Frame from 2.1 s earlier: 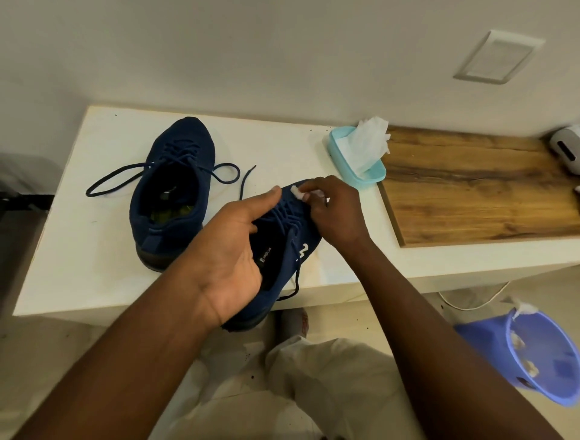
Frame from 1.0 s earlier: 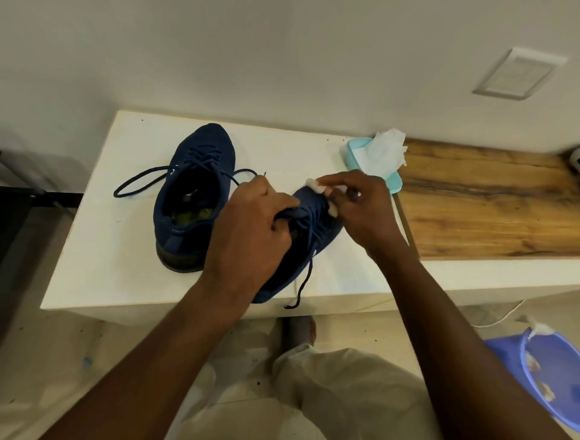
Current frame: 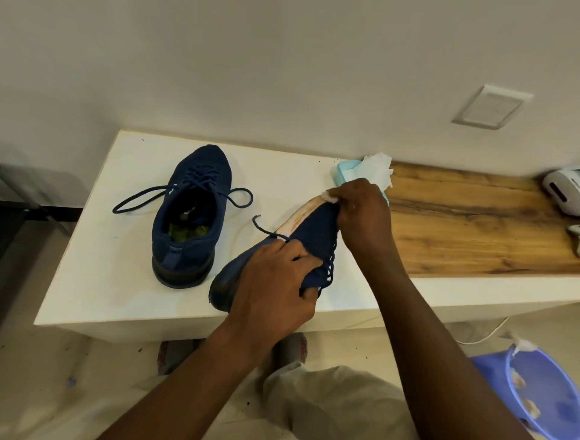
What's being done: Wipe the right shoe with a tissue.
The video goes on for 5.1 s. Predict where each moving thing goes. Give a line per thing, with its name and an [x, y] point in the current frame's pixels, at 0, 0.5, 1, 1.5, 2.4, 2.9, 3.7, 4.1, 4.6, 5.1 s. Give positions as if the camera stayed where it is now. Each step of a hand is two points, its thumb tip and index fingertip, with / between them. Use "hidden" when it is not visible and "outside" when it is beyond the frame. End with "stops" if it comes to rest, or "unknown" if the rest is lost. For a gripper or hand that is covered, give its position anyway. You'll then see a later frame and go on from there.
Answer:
small crumpled white tissue: [330, 197] [327, 195] [303, 221] [289, 231] [320, 192] [343, 199] [342, 202] [317, 200] [308, 200] [313, 195]
left hand: [314, 284]/[317, 259] [308, 286]/[306, 244] [314, 286]/[296, 255] [311, 287]/[297, 259] [303, 285]/[295, 261] [306, 292]/[296, 264] [305, 288]/[296, 263] [305, 281]/[295, 261] [301, 283]/[291, 259] [305, 282]/[292, 258]
right hand: [344, 201]/[331, 192] [341, 202]/[326, 192] [314, 230]/[298, 226] [304, 227]/[287, 227] [339, 204]/[323, 202] [349, 195]/[347, 203] [345, 199]/[342, 195] [309, 207]/[306, 203] [310, 193]/[310, 199] [313, 221]/[302, 200]

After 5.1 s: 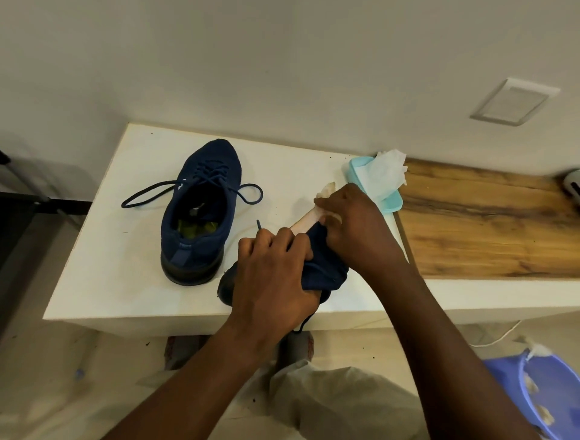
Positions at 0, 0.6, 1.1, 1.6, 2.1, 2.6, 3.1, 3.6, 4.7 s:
small crumpled white tissue: [326, 192] [318, 207] [318, 204] [318, 200] [283, 227] [327, 195] [327, 193] [319, 196] [325, 190]
left hand: [317, 282]/[304, 258] [319, 292]/[301, 249] [308, 278]/[293, 255] [307, 277]/[292, 262] [306, 276]/[291, 256] [305, 279]/[294, 260] [301, 279]/[290, 261] stops
right hand: [326, 219]/[314, 197] [316, 210]/[318, 210] [293, 241]/[296, 246] [337, 196]/[328, 193] [288, 229]/[289, 229] [341, 194]/[335, 195] [336, 194]/[327, 203] [329, 195]/[320, 197] [342, 189]/[331, 185]

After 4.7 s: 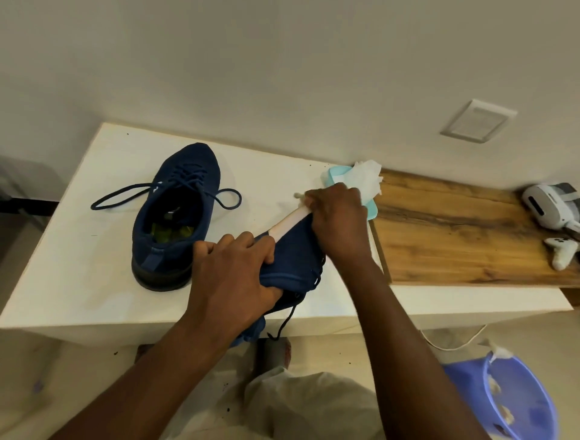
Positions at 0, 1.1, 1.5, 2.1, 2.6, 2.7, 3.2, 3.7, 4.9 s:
small crumpled white tissue: [302, 198] [307, 199] [316, 194] [304, 199] [312, 193] [321, 194] [286, 207] [268, 230] [271, 214]
left hand: [275, 284]/[266, 267] [270, 278]/[264, 260] [274, 279]/[278, 248] [270, 275]/[276, 244] [273, 282]/[280, 251] [274, 283]/[280, 253] [272, 277]/[274, 249] [282, 290]/[273, 239] [272, 276]/[233, 277]
right hand: [318, 197]/[308, 193] [319, 206]/[313, 199] [333, 209]/[324, 193] [323, 220]/[309, 202] [334, 211]/[319, 191] [342, 212]/[331, 194] [295, 227]/[282, 216] [269, 228]/[260, 221] [287, 213]/[280, 213]

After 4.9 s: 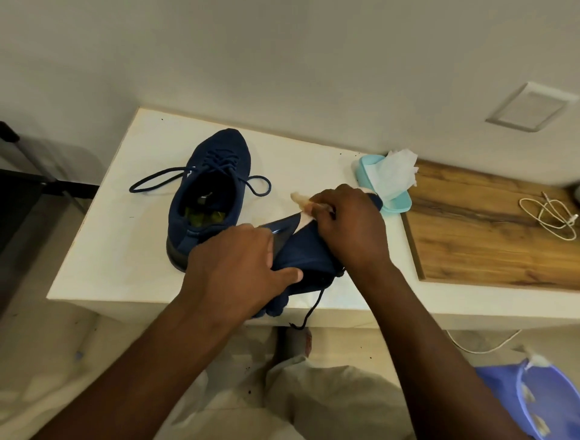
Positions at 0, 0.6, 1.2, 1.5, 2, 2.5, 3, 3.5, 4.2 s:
navy blue sneaker: [301, 251] [297, 242] [339, 237] [342, 232] [348, 234] [348, 234] [341, 236] [330, 237] [330, 230]
small crumpled white tissue: [304, 202] [310, 192] [274, 216] [302, 208] [279, 215] [299, 206] [320, 197] [338, 211] [345, 192]
left hand: [305, 265]/[267, 263] [304, 274]/[273, 231] [298, 263]/[276, 210] [311, 266]/[286, 220] [301, 261]/[287, 240] [282, 258]/[273, 263] [270, 256]/[268, 266] [286, 211]/[283, 220] [300, 198]/[309, 215]
right hand: [320, 201]/[312, 201] [321, 188]/[317, 189] [284, 227]/[277, 228] [308, 227]/[303, 221] [288, 241]/[283, 227] [283, 224]/[279, 216] [334, 200]/[324, 190] [355, 207]/[342, 199] [357, 196]/[343, 188]

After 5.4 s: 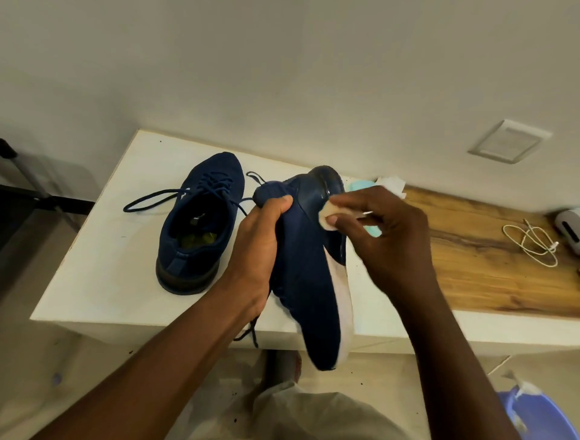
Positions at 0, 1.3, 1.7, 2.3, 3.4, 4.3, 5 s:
navy blue sneaker: [306, 263] [317, 288] [315, 297] [324, 271] [328, 229] [319, 241] [307, 253]
small crumpled white tissue: [332, 215] [378, 203] [378, 225] [389, 188] [374, 234] [373, 245] [359, 269]
left hand: [288, 196]/[303, 200] [312, 214]/[319, 202] [315, 220]/[322, 209] [327, 212]/[331, 188] [345, 242]/[330, 203] [338, 245]/[330, 237] [334, 253]/[309, 274]
right hand: [338, 213]/[336, 199] [369, 189]/[364, 186] [370, 211]/[365, 210] [389, 183]/[387, 176] [368, 245]/[376, 225] [368, 240]/[365, 230] [350, 259]/[345, 246]

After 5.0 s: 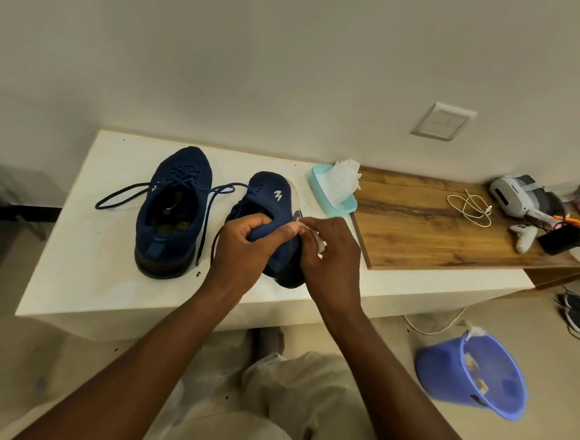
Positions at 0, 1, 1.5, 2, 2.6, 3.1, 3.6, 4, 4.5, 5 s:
navy blue sneaker: [269, 227] [259, 225] [253, 226] [252, 224] [250, 224] [248, 234] stops
small crumpled white tissue: [314, 236] [284, 222] [269, 224] [267, 190] [267, 196] [271, 195] [263, 179] [272, 226] [268, 223] [264, 220]
left hand: [292, 225]/[272, 243] [268, 226]/[266, 233] [259, 223]/[259, 233] [254, 223]/[254, 228] [251, 222]/[249, 227] [258, 236]/[231, 252] [268, 244]/[266, 211] [264, 243]/[257, 204] [259, 242]/[251, 206] [261, 241]/[252, 205]
right hand: [306, 228]/[301, 218] [288, 217]/[282, 218] [274, 224]/[267, 233] [273, 188]/[268, 188] [270, 192]/[266, 191] [273, 193]/[270, 192] [267, 175]/[264, 176] [269, 220]/[260, 218] [249, 160]/[251, 161] [268, 215]/[260, 215]

